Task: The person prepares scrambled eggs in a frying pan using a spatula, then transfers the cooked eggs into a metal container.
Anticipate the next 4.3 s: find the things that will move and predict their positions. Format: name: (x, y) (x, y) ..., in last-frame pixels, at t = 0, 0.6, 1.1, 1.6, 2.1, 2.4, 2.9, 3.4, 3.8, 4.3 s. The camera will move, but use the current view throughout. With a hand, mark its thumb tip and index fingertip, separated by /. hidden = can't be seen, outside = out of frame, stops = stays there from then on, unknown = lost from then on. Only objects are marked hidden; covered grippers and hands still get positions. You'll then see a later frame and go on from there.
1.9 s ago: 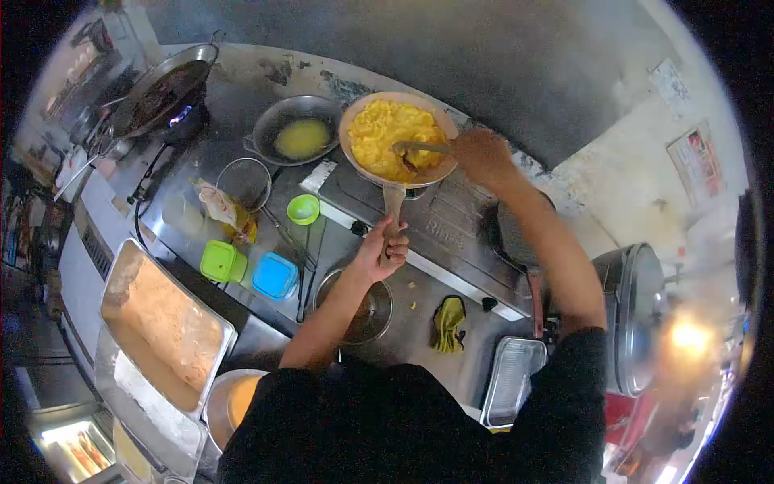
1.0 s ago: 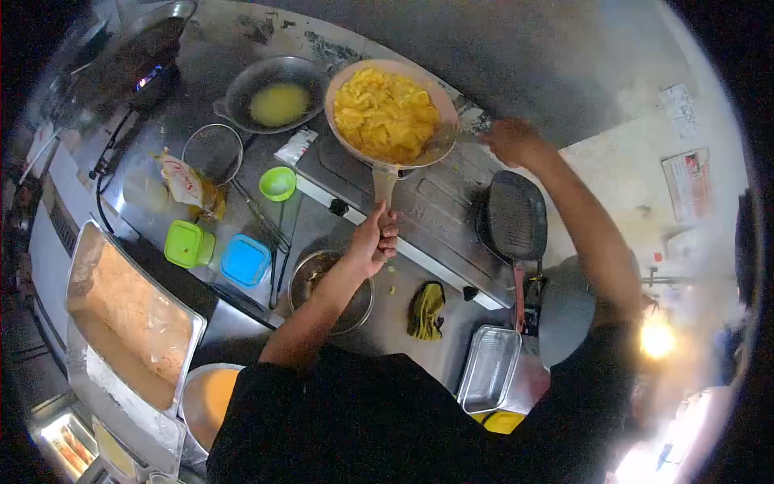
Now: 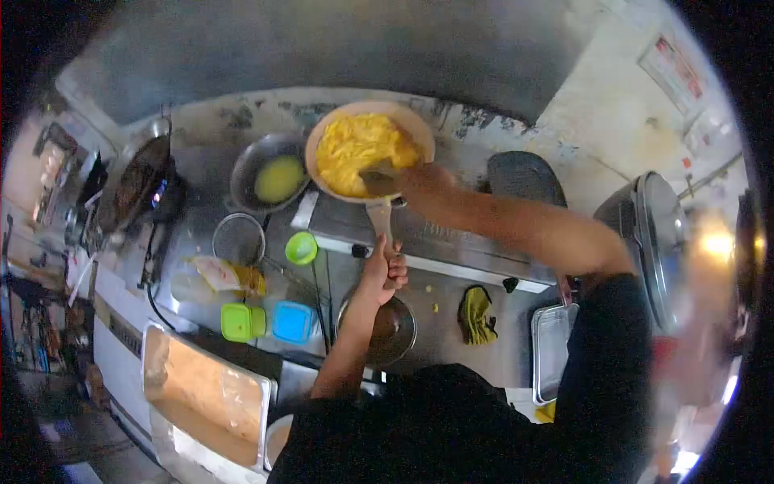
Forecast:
beige frying pan with scrambled eggs: (370, 152) (373, 154) (367, 156) (365, 158) (368, 157) (362, 159) (358, 166) (367, 162) (359, 166) (359, 166)
slotted spatula: (387, 179) (416, 135) (423, 119) (393, 164) (398, 191) (378, 166) (346, 150) (404, 177) (422, 128) (393, 175)
right hand: (413, 190)/(413, 188) (423, 122)/(437, 120) (437, 115)/(443, 108) (433, 181)/(428, 170) (419, 204)/(424, 198) (384, 164)/(405, 154) (370, 158)/(372, 152) (421, 187)/(428, 186) (449, 110)/(452, 105) (440, 191)/(429, 179)

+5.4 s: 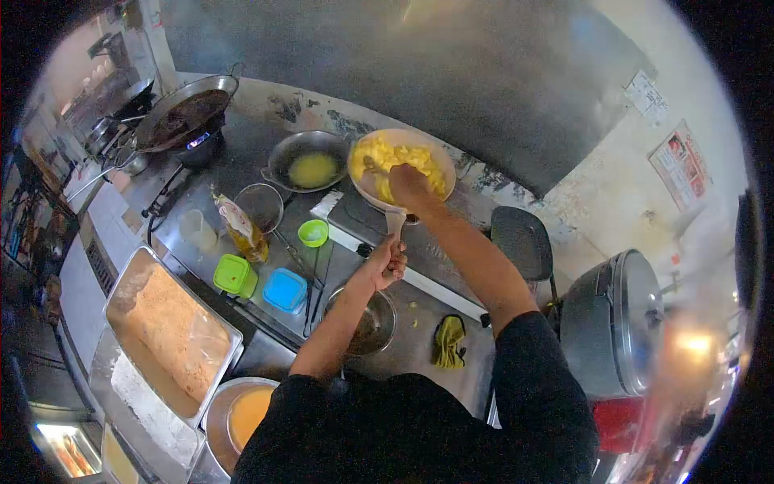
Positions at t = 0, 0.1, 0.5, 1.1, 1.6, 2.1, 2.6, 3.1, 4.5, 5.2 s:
slotted spatula: (379, 171) (390, 159) (421, 174) (408, 156) (432, 153) (443, 140) (402, 179) (391, 198) (435, 154) (433, 179)
right hand: (394, 180)/(399, 181) (407, 168)/(411, 170) (445, 171)/(456, 166) (431, 172)/(432, 171) (454, 156)/(459, 157) (455, 139)/(464, 143) (429, 194)/(427, 189) (418, 216)/(422, 214) (450, 159)/(455, 160) (455, 178)/(462, 172)

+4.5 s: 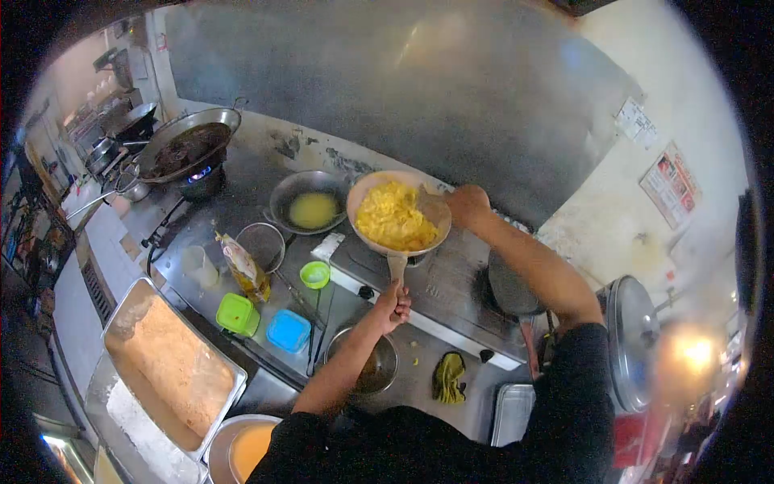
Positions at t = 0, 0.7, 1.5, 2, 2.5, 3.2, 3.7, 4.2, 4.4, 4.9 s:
slotted spatula: (435, 200) (434, 225) (434, 211) (439, 224) (430, 197) (418, 243) (396, 228) (414, 245) (417, 217) (409, 207)
right hand: (451, 204)/(455, 205) (455, 223)/(461, 217) (456, 220)/(468, 220) (466, 233)/(471, 233) (435, 213)/(439, 210) (430, 251)/(432, 251) (416, 232)/(421, 229) (429, 237)/(436, 234) (438, 220)/(443, 219) (431, 223)/(434, 223)

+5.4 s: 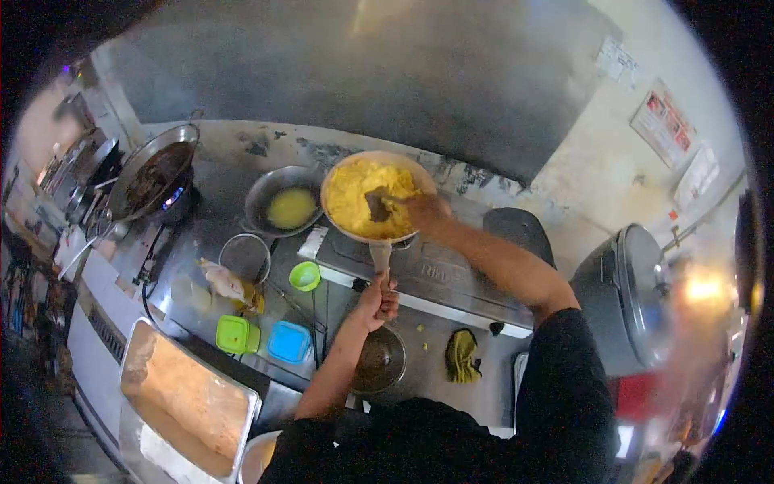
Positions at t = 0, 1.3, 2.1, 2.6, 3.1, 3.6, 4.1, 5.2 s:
slotted spatula: (392, 198) (416, 194) (420, 170) (384, 201) (344, 206) (399, 180) (418, 209) (408, 170)
right hand: (411, 212)/(412, 209) (448, 188)/(455, 187) (430, 165)/(440, 161) (417, 216)/(420, 212) (368, 227)/(373, 226) (421, 192)/(426, 190) (433, 200)/(436, 196) (438, 168)/(433, 162)

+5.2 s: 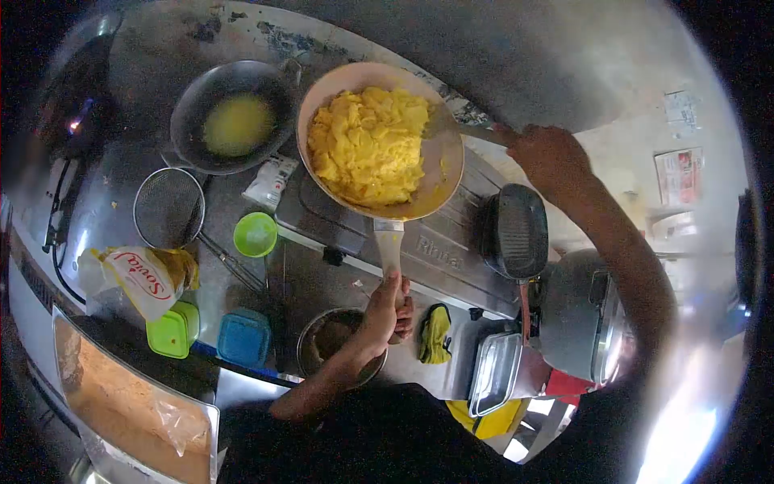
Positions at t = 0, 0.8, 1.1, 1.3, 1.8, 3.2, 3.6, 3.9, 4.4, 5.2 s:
beige frying pan with scrambled eggs: (380, 143) (407, 158) (426, 173) (432, 174) (418, 169) (420, 173) (422, 171) (432, 184) (380, 131) (444, 196)
slotted spatula: (466, 129) (423, 136) (427, 147) (365, 169) (429, 112) (416, 108) (436, 115) (420, 149) (416, 160) (417, 147)
left hand: (392, 271)/(405, 293) (397, 267)/(406, 284) (405, 272)/(411, 293) (405, 273)/(411, 295) (400, 270)/(404, 291) (391, 270)/(398, 295) (393, 269)/(399, 291) (393, 271)/(409, 293) (335, 263)/(326, 255) (397, 277)/(403, 285)
right hand: (518, 152)/(509, 136) (470, 186)/(466, 182) (512, 214)/(511, 208) (429, 252)/(430, 242) (497, 171)/(499, 166) (460, 162)/(466, 156) (522, 190)/(526, 179) (480, 238)/(482, 220) (464, 404)/(455, 403) (466, 231)/(469, 218)

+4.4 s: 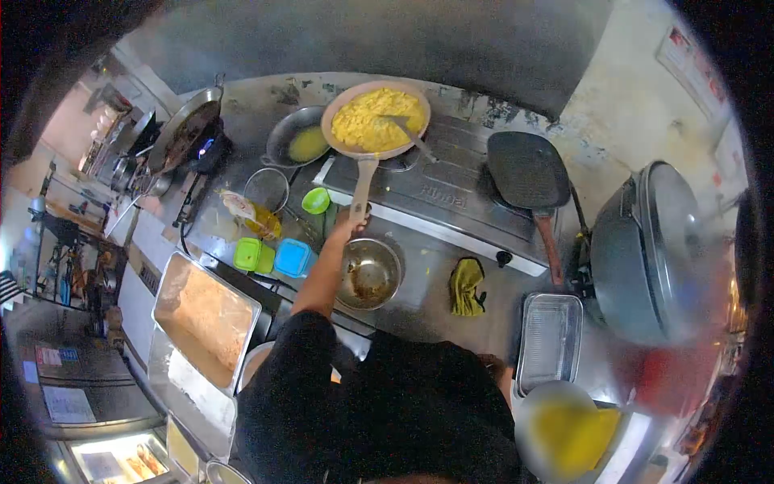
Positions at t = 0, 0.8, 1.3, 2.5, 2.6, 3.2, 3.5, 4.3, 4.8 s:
beige frying pan with scrambled eggs: (376, 121) (367, 122) (357, 119) (353, 117) (354, 117) (354, 116) (356, 114) (360, 118) (372, 121)
slotted spatula: (410, 134) (407, 125) (405, 113) (396, 115) (409, 100) (362, 87) (408, 84) (398, 133) (425, 159)
left hand: (365, 213)/(363, 212) (361, 179)/(369, 187) stops
right hand: (488, 359)/(481, 359) (418, 151)/(425, 146) (405, 114)/(414, 112) (398, 111)/(410, 108) (407, 90)/(420, 88) (363, 84)/(364, 82) (420, 82)/(418, 79) (412, 146)/(416, 143) (453, 198)/(450, 185)

